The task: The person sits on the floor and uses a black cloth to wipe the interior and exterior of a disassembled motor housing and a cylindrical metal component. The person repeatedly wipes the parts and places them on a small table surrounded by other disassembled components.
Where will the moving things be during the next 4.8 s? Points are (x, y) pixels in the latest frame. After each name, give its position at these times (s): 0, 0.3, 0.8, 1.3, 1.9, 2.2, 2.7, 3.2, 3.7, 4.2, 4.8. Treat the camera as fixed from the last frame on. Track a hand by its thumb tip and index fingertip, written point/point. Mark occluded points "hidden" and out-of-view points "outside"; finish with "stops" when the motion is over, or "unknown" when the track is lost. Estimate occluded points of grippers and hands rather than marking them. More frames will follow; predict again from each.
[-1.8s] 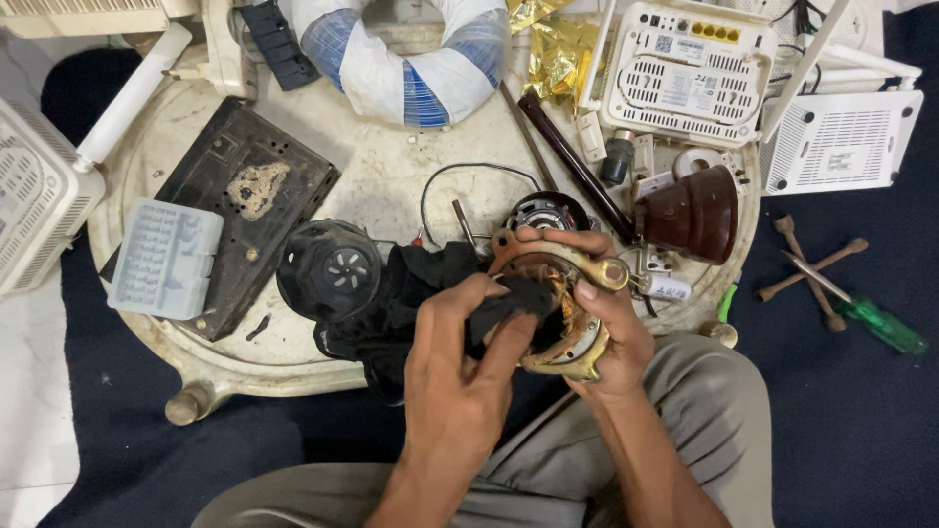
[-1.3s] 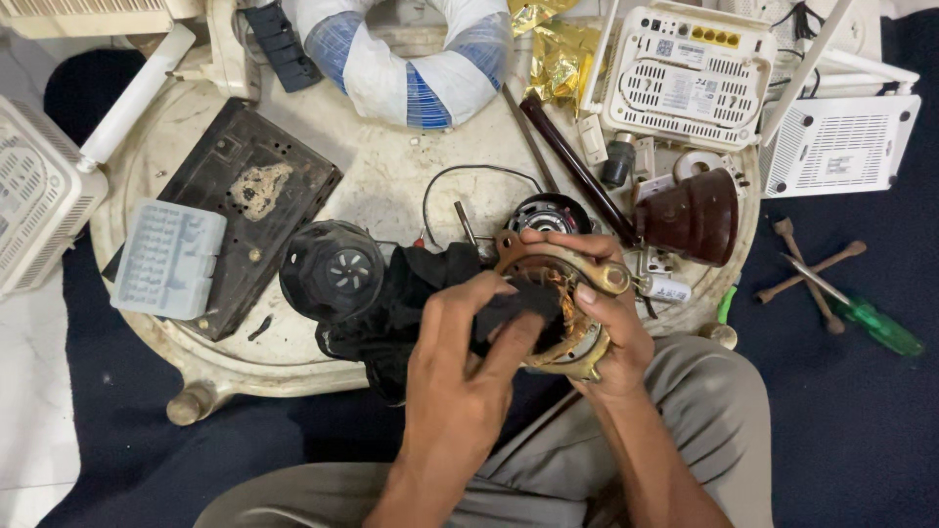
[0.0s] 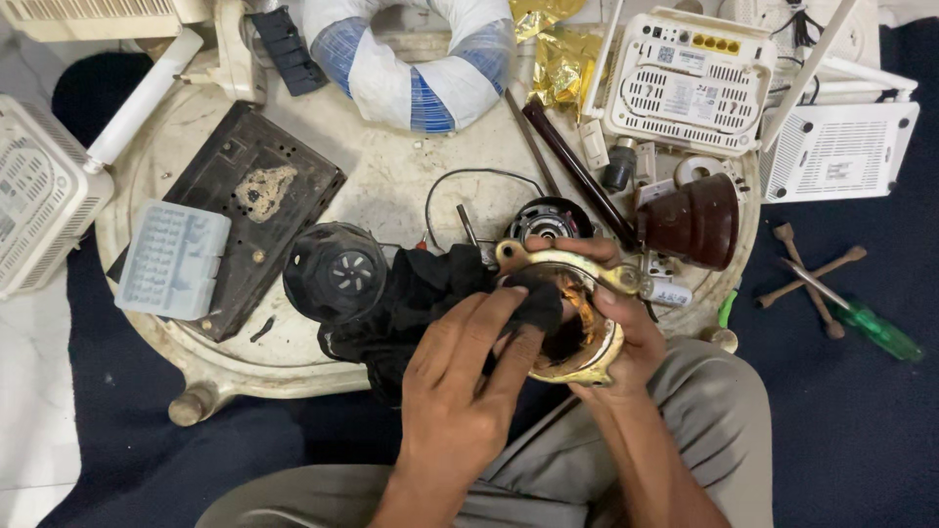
motor stator with copper windings and brass flange: (566, 315) (566, 311) (570, 320) (562, 323) (576, 301) (577, 295) (576, 288) (578, 285) (571, 289) (573, 285) (585, 281)
left hand: (525, 353)/(534, 315) (501, 359)/(516, 316) (526, 341)/(529, 314) (508, 340)/(518, 294) (530, 324)/(522, 285) (511, 339)/(528, 296) (506, 334)/(521, 291) (516, 330)/(525, 296) (505, 328)/(520, 291) (530, 353)/(554, 324) (525, 337)/(521, 300)
right hand: (603, 297)/(563, 247) (612, 288)/(568, 237) (591, 310)/(561, 255) (593, 321)/(568, 261) (621, 271)/(581, 226) (627, 264)/(584, 217) (628, 255)/(584, 218) (629, 255)/(586, 218) (622, 255)/(579, 219) (625, 255)/(577, 221) (647, 252)/(605, 218)

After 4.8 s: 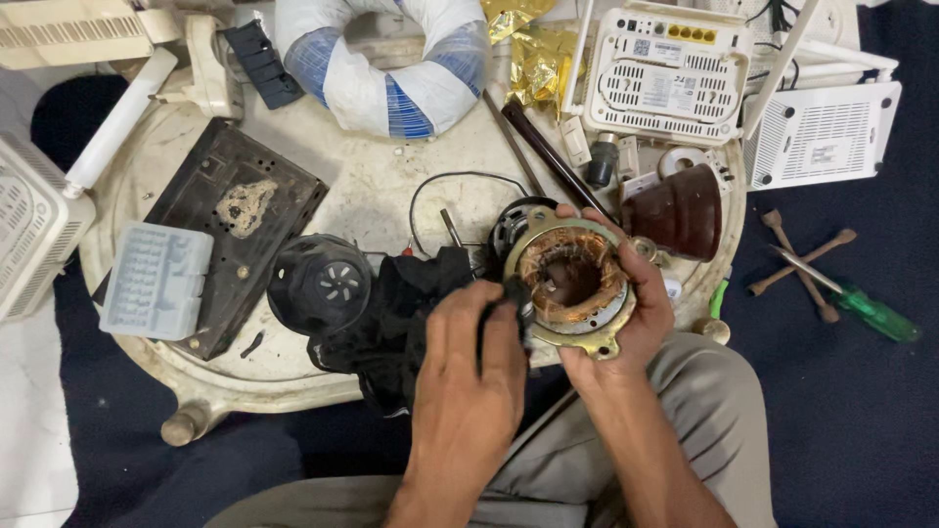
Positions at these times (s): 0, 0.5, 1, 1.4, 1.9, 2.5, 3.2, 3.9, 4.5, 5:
motor stator with copper windings and brass flange: (571, 279) (576, 274) (572, 271) (574, 266) (572, 266) (588, 276) (594, 289) (595, 310) (552, 336) (531, 348)
black cloth: (396, 320) (410, 321) (413, 317) (426, 327) (436, 329) (419, 319) (421, 331) (398, 329) (387, 309) (384, 298)
left hand: (511, 339)/(505, 302) (531, 383)/(540, 335) (541, 380)/(549, 338) (567, 385)/(580, 348) (569, 387)/(580, 350) (517, 350)/(518, 318) (537, 382)/(541, 349) (507, 348)/(509, 312) (479, 370)/(500, 303) (470, 341)/(487, 299)
right hand: (631, 247)/(589, 215) (641, 253)/(603, 209) (632, 255)/(609, 206) (631, 252)/(606, 209) (628, 259)/(615, 207) (648, 254)/(618, 203) (659, 267)/(604, 217) (655, 295)/(606, 245) (602, 317)/(548, 271) (588, 314)/(523, 280)

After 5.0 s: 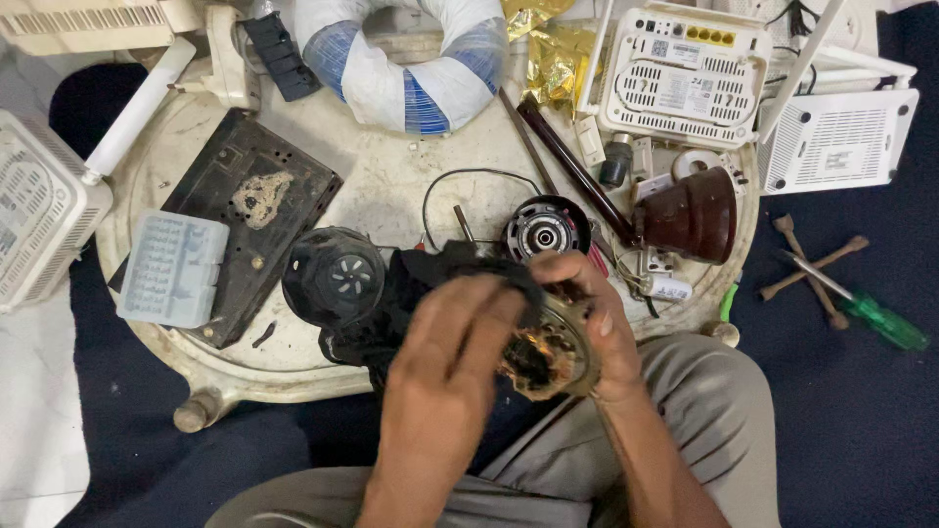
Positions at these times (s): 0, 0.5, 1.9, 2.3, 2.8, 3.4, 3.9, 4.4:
motor stator with copper windings and brass flange: (546, 349) (544, 357) (559, 361) (567, 378) (557, 354) (544, 323) (563, 322) (589, 308)
black cloth: (403, 296) (410, 292) (430, 296) (440, 306) (462, 310) (431, 296) (434, 279) (435, 292)
left hand: (487, 341)/(505, 300) (507, 343)/(518, 301) (530, 345)/(529, 307) (548, 365)/(552, 332) (577, 387)/(580, 352) (387, 295)/(372, 270) (479, 357)/(497, 301) (512, 365)/(514, 323)
right hand: (605, 318)/(538, 282) (588, 291)/(520, 283) (555, 262)/(518, 272) (530, 286)/(526, 259) (564, 269)/(530, 267) (581, 254)/(554, 255) (611, 250)/(558, 262) (639, 239)/(602, 241)

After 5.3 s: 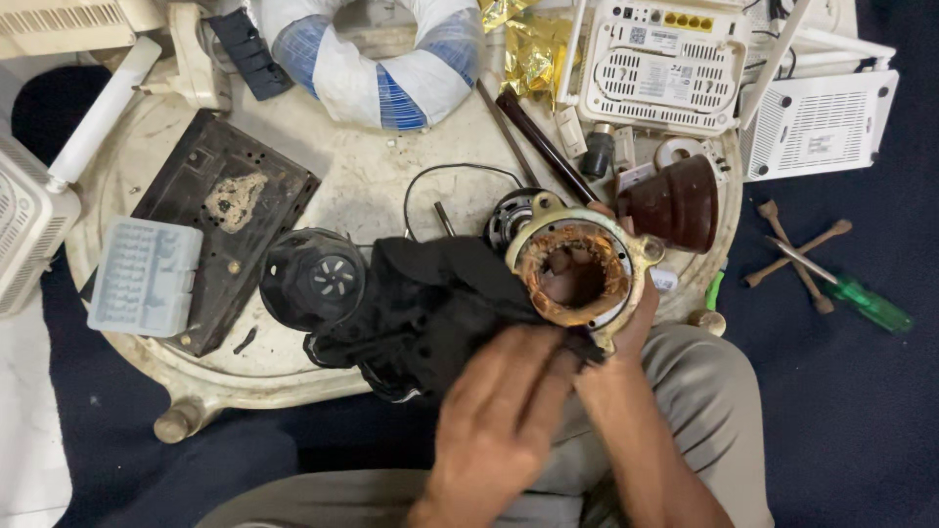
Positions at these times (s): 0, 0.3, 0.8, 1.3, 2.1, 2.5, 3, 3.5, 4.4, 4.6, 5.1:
black cloth: (437, 308) (438, 320) (433, 324) (423, 290) (433, 318) (450, 327) (432, 321) (421, 305) (431, 306) (431, 278) (418, 292)
left hand: (556, 390)/(561, 355) (578, 396)/(590, 354) (577, 390)/(589, 353) (496, 378)/(482, 343) (557, 392)/(563, 350) (595, 397)/(613, 348) (569, 386)/(570, 341) (529, 380)/(527, 346) (521, 390)/(535, 353) (448, 327)/(456, 290) (467, 363)/(477, 345)
right hand: (632, 231)/(593, 212) (633, 232)/(589, 212) (635, 231)/(589, 214) (654, 221)/(601, 205) (665, 240)/(620, 220) (645, 260)/(614, 243) (639, 271)/(619, 254) (652, 241)/(607, 227) (635, 235)/(580, 222) (643, 242)/(610, 222) (641, 240)/(583, 220)

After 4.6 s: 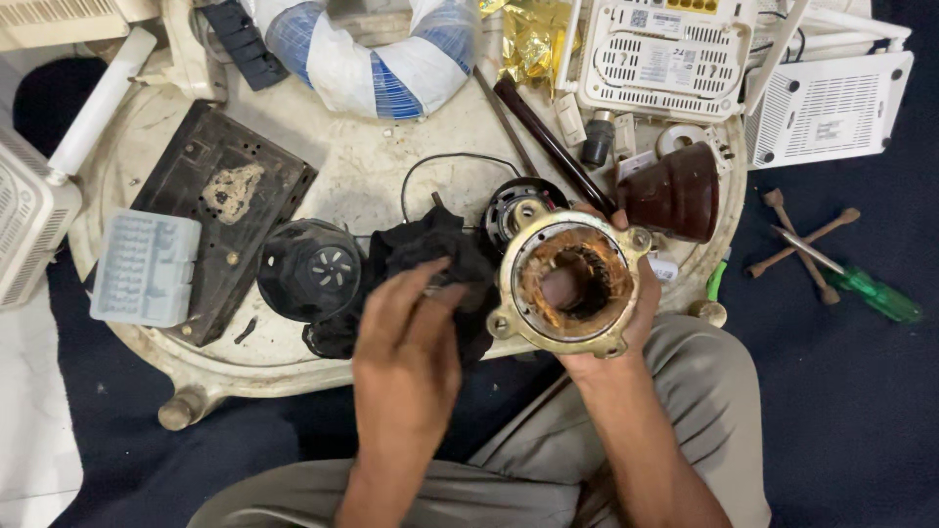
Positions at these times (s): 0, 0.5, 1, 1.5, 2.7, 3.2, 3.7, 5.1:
motor stator with copper windings and brass flange: (571, 282) (575, 283) (567, 285) (562, 284) (545, 286) (547, 290) (543, 291) (478, 299)
black cloth: (430, 271) (418, 284) (441, 311) (427, 299) (418, 313) (240, 309) (146, 388) (146, 388)
left hand: (444, 319)/(452, 282) (461, 355)/(472, 336) (513, 396)/(523, 364) (383, 321)/(372, 290) (400, 352)/(358, 282) (187, 365)/(133, 318) (288, 322)/(237, 290) (441, 308)/(417, 263)
right hand: (641, 241)/(609, 221) (639, 238)/(581, 218) (628, 241)/(571, 222) (630, 246)/(602, 227) (601, 228)/(547, 226) (596, 226)/(536, 231) (587, 230)/(531, 226) (568, 254)/(495, 238)

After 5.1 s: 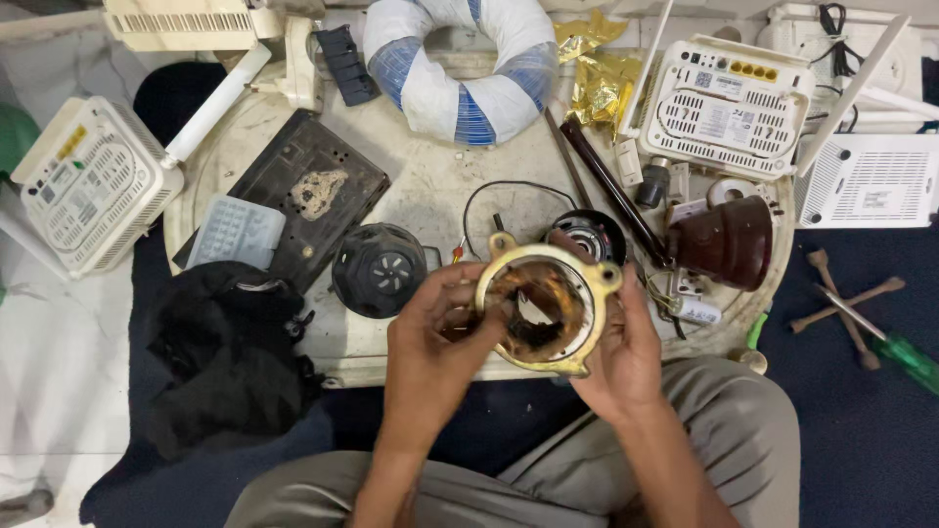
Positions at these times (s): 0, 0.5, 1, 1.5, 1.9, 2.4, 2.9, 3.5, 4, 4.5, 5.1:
motor stator with copper windings and brass flange: (540, 307) (530, 307) (480, 277) (493, 250) (504, 233) (510, 223) (510, 221) (507, 201) (516, 208) (518, 210) (510, 211)
cylindrical metal rotor with shaft: (499, 226) (499, 226) (499, 226) (499, 226) (499, 226) (499, 226) (499, 226) (499, 226) (499, 226) (503, 260) (511, 295)
left hand: (507, 310)/(488, 265) (471, 308)/(487, 295) (430, 287)/(439, 274) (466, 261)/(442, 249) (452, 245)/(468, 242) (509, 277)/(474, 230) (467, 272)/(470, 248) (451, 256)/(461, 210) (467, 248)/(473, 210) (479, 245)/(481, 214) (473, 234)/(471, 215)
right hand: (632, 274)/(558, 252) (739, 279)/(576, 247) (690, 277)/(558, 256) (565, 286)/(550, 283) (571, 265)/(559, 259) (571, 243)/(558, 240) (563, 246)/(542, 243) (612, 250)/(605, 234) (554, 293)/(562, 280) (516, 293)/(530, 286) (550, 314)/(539, 320)

